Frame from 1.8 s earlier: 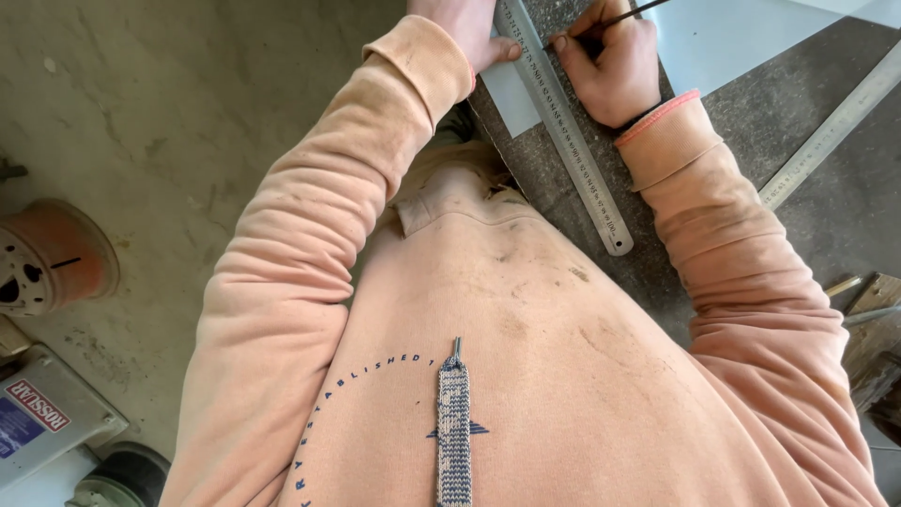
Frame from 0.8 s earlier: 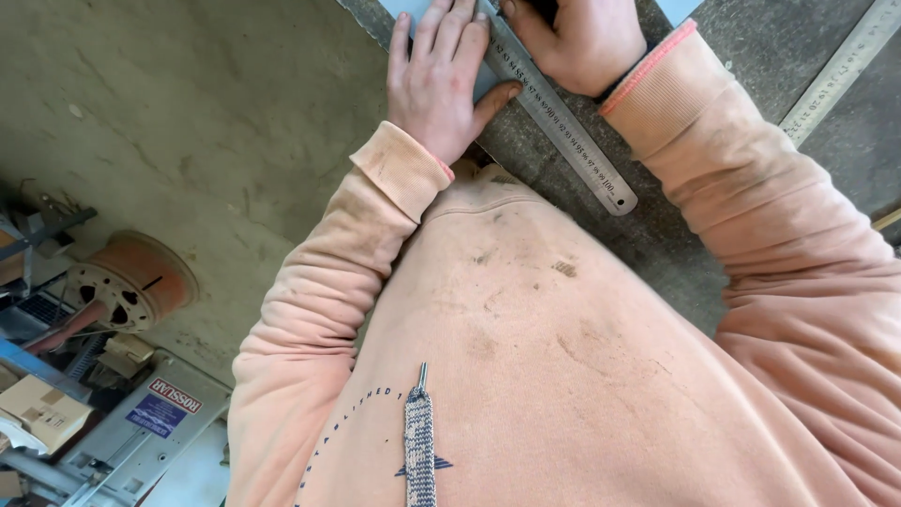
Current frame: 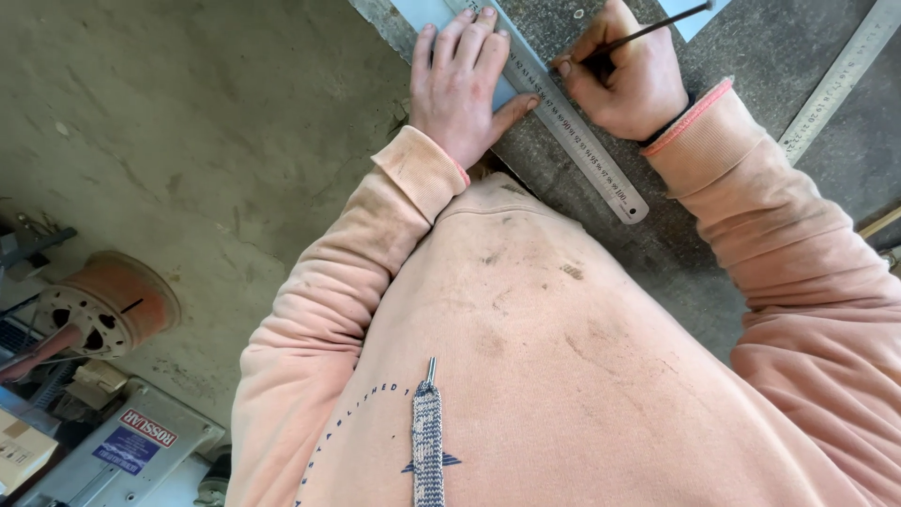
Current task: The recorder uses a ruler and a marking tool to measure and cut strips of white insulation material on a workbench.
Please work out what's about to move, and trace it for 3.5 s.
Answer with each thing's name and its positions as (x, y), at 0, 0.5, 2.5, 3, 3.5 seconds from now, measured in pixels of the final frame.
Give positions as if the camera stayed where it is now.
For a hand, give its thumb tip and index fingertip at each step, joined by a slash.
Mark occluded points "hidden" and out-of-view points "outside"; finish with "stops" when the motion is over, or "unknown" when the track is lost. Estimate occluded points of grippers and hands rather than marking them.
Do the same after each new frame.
long steel ruler: (542, 93) (479, 18) outside outside outside
thin metal scribing tool: (631, 38) (710, 72) (819, 49) (784, 71) (757, 37)
white insulation strip: (427, 14) outside outside outside outside
left hand: (532, 97)/(499, 33) (459, 88)/(449, 11) outside unknown
right hand: (567, 70)/(584, 60) (648, 59)/(639, 59) (812, 73)/(806, 125) (775, 95)/(773, 134) (753, 59)/(754, 97)

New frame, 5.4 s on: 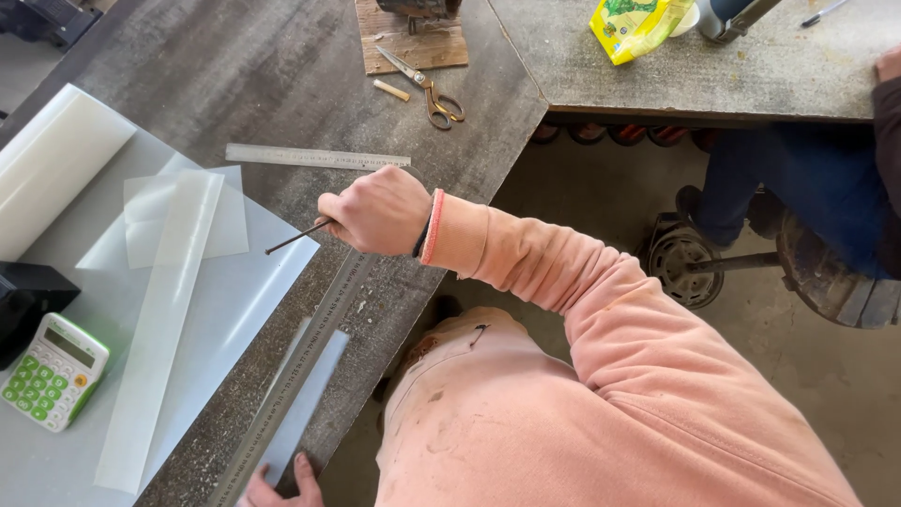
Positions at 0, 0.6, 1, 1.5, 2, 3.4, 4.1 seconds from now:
long steel ruler: (286, 387) (263, 462) (247, 497) (243, 480) (262, 458) (270, 463) (266, 455)
thin metal scribing tool: (315, 228) (339, 216) (366, 225) (352, 331) (356, 336) (382, 329) (381, 327)
white insulation strip: (293, 415) (286, 461) (270, 473) (265, 477) (275, 480) (300, 456) (295, 450)
left hand: (298, 460)/(269, 468) (302, 458)/(270, 476) (287, 486)/(259, 494) (300, 471)/(264, 470) outside outside outside
right hand: (324, 225)/(343, 216) (350, 223)/(367, 221) (366, 228)/(375, 229) (349, 330)/(331, 318) (355, 330)/(338, 322) (387, 326)/(377, 319) (382, 329)/(375, 316)

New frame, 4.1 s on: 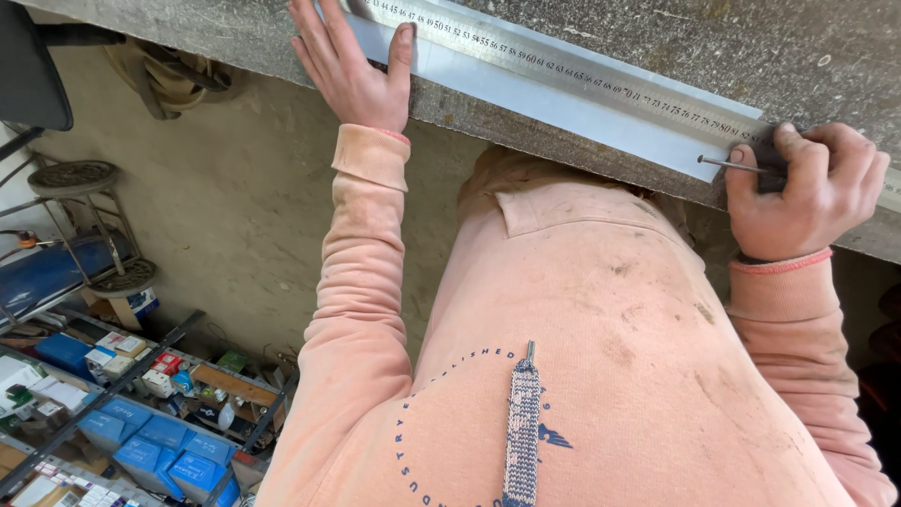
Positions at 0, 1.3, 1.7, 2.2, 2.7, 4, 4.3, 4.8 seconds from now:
long steel ruler: (535, 59) (560, 60) (560, 59) (559, 60) (562, 67) stops
thin metal scribing tool: (757, 169) (772, 157) (773, 155) (771, 156) (764, 161) stops
white insulation strip: (535, 87) (509, 83) (510, 82) (525, 90) (536, 96) stops
left hand: (409, 28)/outside (407, 29)/outside (408, 27)/outside (410, 31)/outside (410, 33)/outside stops
right hand: (753, 169)/(781, 156) (775, 145)/(805, 122) (775, 145)/(807, 122) (776, 154)/(801, 126) (772, 159)/(793, 139) (770, 167)/(789, 145) stops

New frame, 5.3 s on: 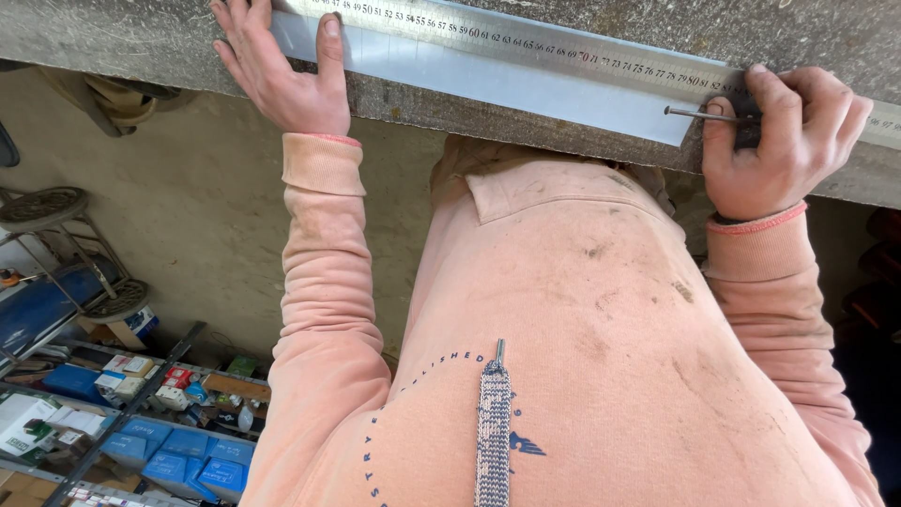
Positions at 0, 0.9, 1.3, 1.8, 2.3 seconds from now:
long steel ruler: (500, 37) (508, 38) (494, 33) (489, 22) (483, 12)
thin metal scribing tool: (729, 118) (733, 117) (728, 116) (795, 142) outside
white insulation strip: (484, 69) (448, 67) (445, 65) (460, 61) (477, 56)
right hand: (734, 117)/(752, 93) (738, 103)/(770, 73) (735, 104)/(764, 73) (749, 105)/(754, 78) outside

